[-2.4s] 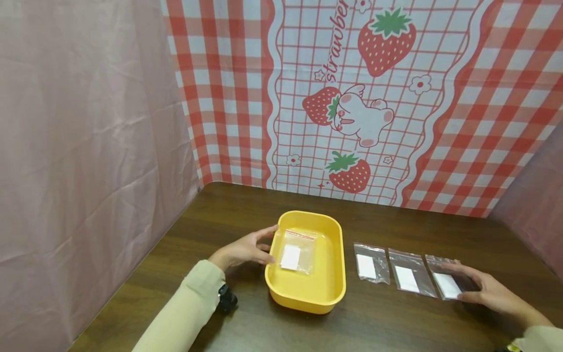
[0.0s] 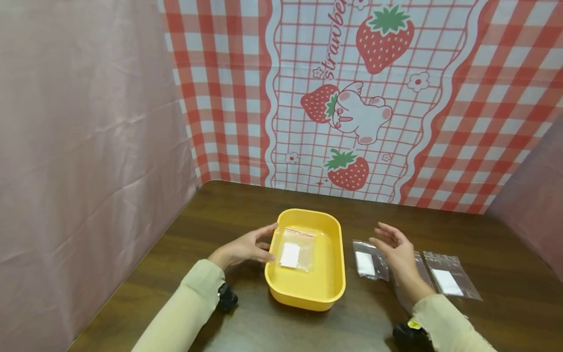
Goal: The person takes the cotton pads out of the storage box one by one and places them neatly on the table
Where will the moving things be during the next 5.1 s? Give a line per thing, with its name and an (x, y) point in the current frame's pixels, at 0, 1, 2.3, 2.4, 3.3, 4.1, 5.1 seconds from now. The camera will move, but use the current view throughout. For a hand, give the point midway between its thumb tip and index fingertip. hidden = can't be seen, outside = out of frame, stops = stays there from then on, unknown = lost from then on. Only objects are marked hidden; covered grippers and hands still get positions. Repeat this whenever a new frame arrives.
cotton pad in clear zip bag: (296, 250) (296, 250) (296, 250) (296, 250) (296, 250) (295, 246) (299, 225)
right hand: (376, 230) (347, 210) (304, 197) (301, 201) (293, 243) (298, 246) (302, 224)

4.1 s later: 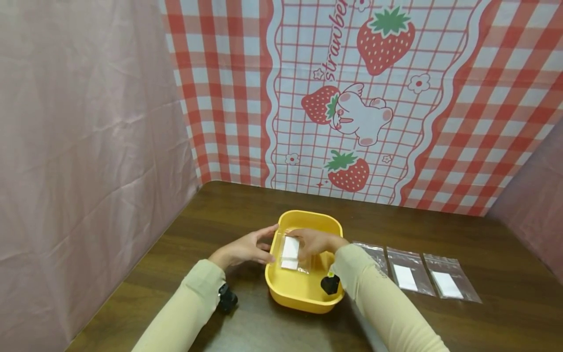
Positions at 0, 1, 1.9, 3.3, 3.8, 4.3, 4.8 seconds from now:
cotton pad in clear zip bag: (295, 247) (299, 226) (327, 230) (376, 295) (379, 317) (380, 322) (378, 324)
right hand: (298, 247) (302, 225) (328, 228) (375, 292) (378, 317) (377, 321) (371, 291)

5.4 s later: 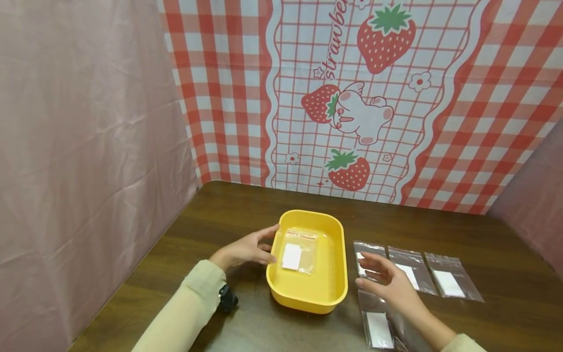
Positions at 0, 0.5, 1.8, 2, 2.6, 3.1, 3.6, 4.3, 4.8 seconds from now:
cotton pad in clear zip bag: (298, 252) (298, 252) (298, 252) (298, 252) (298, 252) (298, 252) (298, 252) (295, 252) (296, 240)
right hand: (363, 266) (348, 250) (318, 221) (313, 217) (305, 207) (297, 219) (291, 241) (297, 253) (299, 241)

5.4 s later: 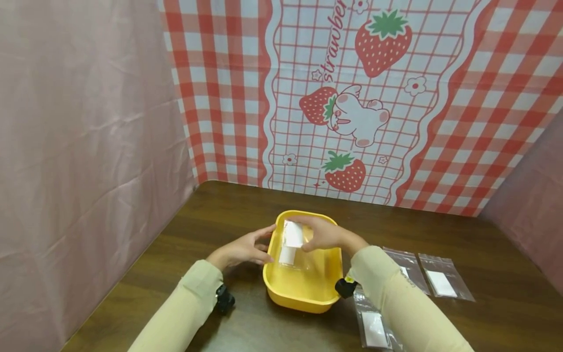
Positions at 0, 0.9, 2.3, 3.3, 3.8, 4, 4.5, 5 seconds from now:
cotton pad in clear zip bag: (296, 234) (327, 250) (410, 303) (416, 315) (406, 304) stops
right hand: (299, 234) (326, 247) (406, 304) (420, 321) (403, 286) (399, 273) (380, 256) (357, 240)

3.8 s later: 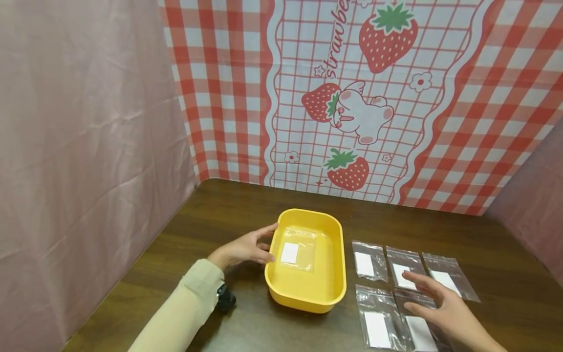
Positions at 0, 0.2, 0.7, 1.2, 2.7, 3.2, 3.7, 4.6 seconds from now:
right hand: (407, 287) (402, 273) (383, 256) (359, 240) (309, 207) (295, 234) (297, 251) (300, 249)

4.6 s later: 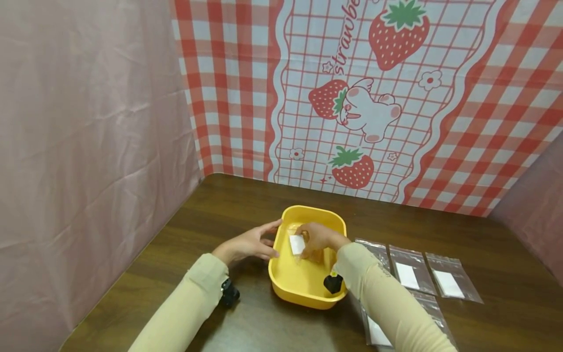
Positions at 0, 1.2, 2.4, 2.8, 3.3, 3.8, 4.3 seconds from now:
cotton pad in clear zip bag: (300, 243) (307, 224) (372, 267) (397, 287) (444, 317) (476, 332) (472, 334)
right hand: (304, 246) (309, 224) (372, 263) (397, 281) (441, 309) (474, 324) (469, 326)

